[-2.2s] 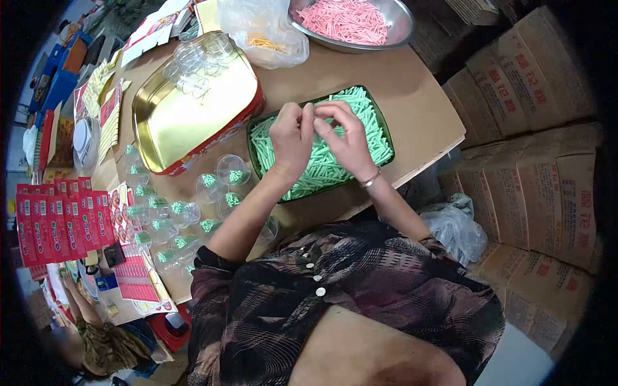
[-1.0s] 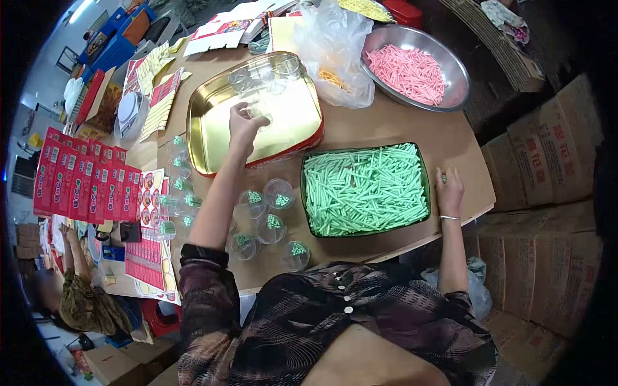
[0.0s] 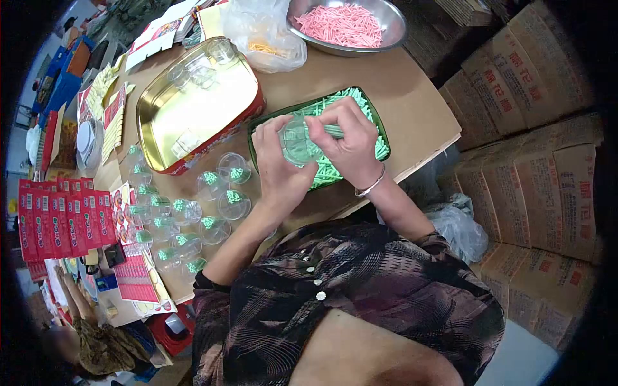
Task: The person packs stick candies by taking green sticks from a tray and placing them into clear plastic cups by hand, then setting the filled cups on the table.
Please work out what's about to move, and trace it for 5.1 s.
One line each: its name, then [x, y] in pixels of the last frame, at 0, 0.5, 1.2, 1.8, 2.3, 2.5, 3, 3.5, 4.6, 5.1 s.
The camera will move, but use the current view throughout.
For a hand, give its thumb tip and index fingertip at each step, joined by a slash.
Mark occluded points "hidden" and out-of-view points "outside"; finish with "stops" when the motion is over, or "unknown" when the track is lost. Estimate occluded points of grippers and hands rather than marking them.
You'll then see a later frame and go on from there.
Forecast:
clear plastic cup: [299, 141] [300, 144] [284, 145] [301, 147] [300, 147] [306, 152] [245, 202] [152, 291] [166, 280] [166, 280]
bundle of green stick candies: [321, 131] [304, 131] [295, 136] [310, 141] [309, 141] [313, 145] [258, 201] [149, 288] [162, 276] [162, 276]
left hand: [307, 159]/[291, 119] [312, 154]/[294, 117] [303, 163]/[282, 122] [306, 163]/[293, 123] [306, 162]/[292, 122] [309, 163]/[298, 124] [263, 208]/[229, 179] [156, 277]/[149, 291] [294, 158]/[265, 144] [312, 162]/[297, 152]
right hand: [309, 123]/[321, 126] [297, 126]/[304, 108] [343, 139]/[344, 138] [329, 141]/[329, 137] [340, 137]/[335, 131] [331, 142]/[323, 126] [248, 226]/[221, 170] [342, 119]/[337, 105] [356, 137]/[354, 127] [333, 133]/[330, 123]

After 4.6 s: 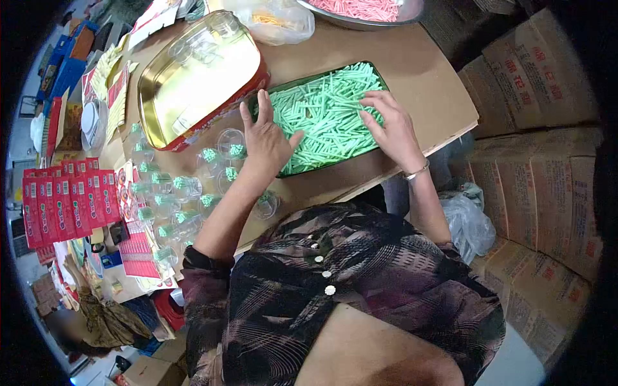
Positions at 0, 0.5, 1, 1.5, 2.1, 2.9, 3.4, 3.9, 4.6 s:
bundle of green stick candies: hidden hidden [310, 118] [311, 128] [312, 122] [309, 123] [307, 110] [311, 104] [320, 111]
left hand: [298, 135]/[268, 119] [318, 139]/[302, 128] [313, 137]/[309, 127] [307, 142]/[300, 136] [320, 139]/[316, 133] [322, 130]/[328, 126] [328, 135]/[310, 97] [325, 117]/[308, 99] [300, 101]/[307, 109]
right hand: [364, 115]/[363, 104] [340, 110]/[338, 99] [330, 103]/[323, 97] [340, 100]/[340, 95] [319, 118]/[312, 98] [310, 137]/[308, 93] [303, 114]/[299, 105] [320, 99]/[313, 90] [303, 106]/[304, 102]

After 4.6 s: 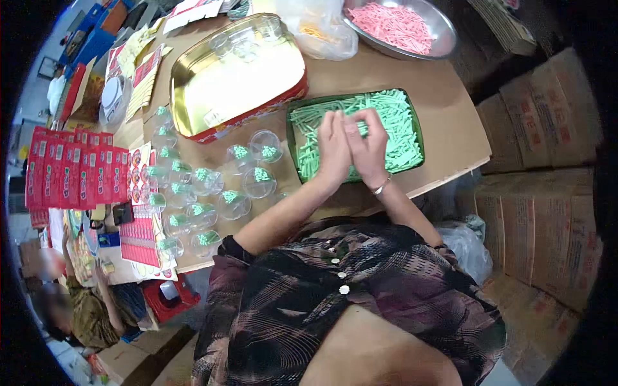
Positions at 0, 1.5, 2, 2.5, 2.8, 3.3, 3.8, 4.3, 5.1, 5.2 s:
bundle of green stick candies: [360, 128] [394, 114] [374, 124] [371, 125] [370, 116] [358, 121] [326, 126] [332, 141] [198, 141] [201, 138]
clear plastic cup: hidden [324, 125] [325, 128] [320, 132] [326, 134] [321, 132] [310, 122] [325, 133] [196, 150] [203, 146]
left hand: [342, 115]/[346, 125] [299, 104]/[324, 101] [295, 118]/[306, 103] [292, 132]/[293, 105] [305, 137]/[300, 107] [292, 126]/[297, 103] [282, 110]/[306, 105] [308, 138]/[313, 106] [205, 155]/[184, 144] [210, 151]/[187, 142]
right hand: [347, 121]/[348, 118] [381, 99]/[389, 107] [357, 109]/[368, 118] [357, 109]/[370, 120] [356, 100]/[370, 113] [345, 105]/[354, 105] [330, 164]/[342, 89] [330, 161]/[340, 96] [327, 151]/[317, 124] [336, 147]/[328, 126]

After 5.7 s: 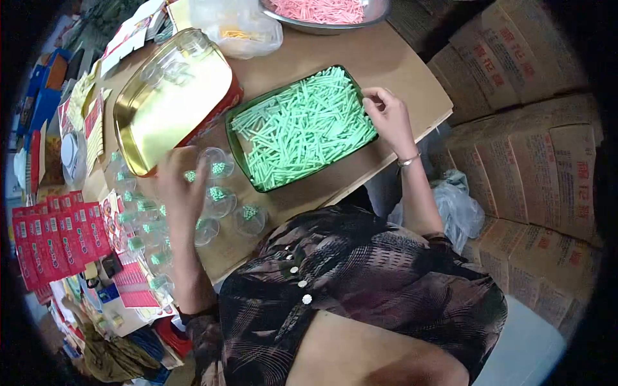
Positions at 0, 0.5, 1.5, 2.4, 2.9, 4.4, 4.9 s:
bundle of green stick candies: hidden hidden [295, 126] [285, 117] [292, 117] [384, 87] [311, 102]
clear plastic cup: hidden hidden hidden hidden hidden [180, 78] [269, 124]
left hand: [207, 165]/[195, 151] [341, 131]/[320, 121] [298, 141]/[291, 136] [295, 131]/[286, 111] [302, 134]/[262, 95] [195, 91]/[175, 65] [290, 144]/[265, 98]
right hand: [366, 106]/[364, 96] [363, 107]/[360, 98] [293, 113]/[291, 112] [291, 112]/[283, 106] [276, 119]/[280, 121] [375, 86]/[383, 91] [302, 82]/[306, 90]

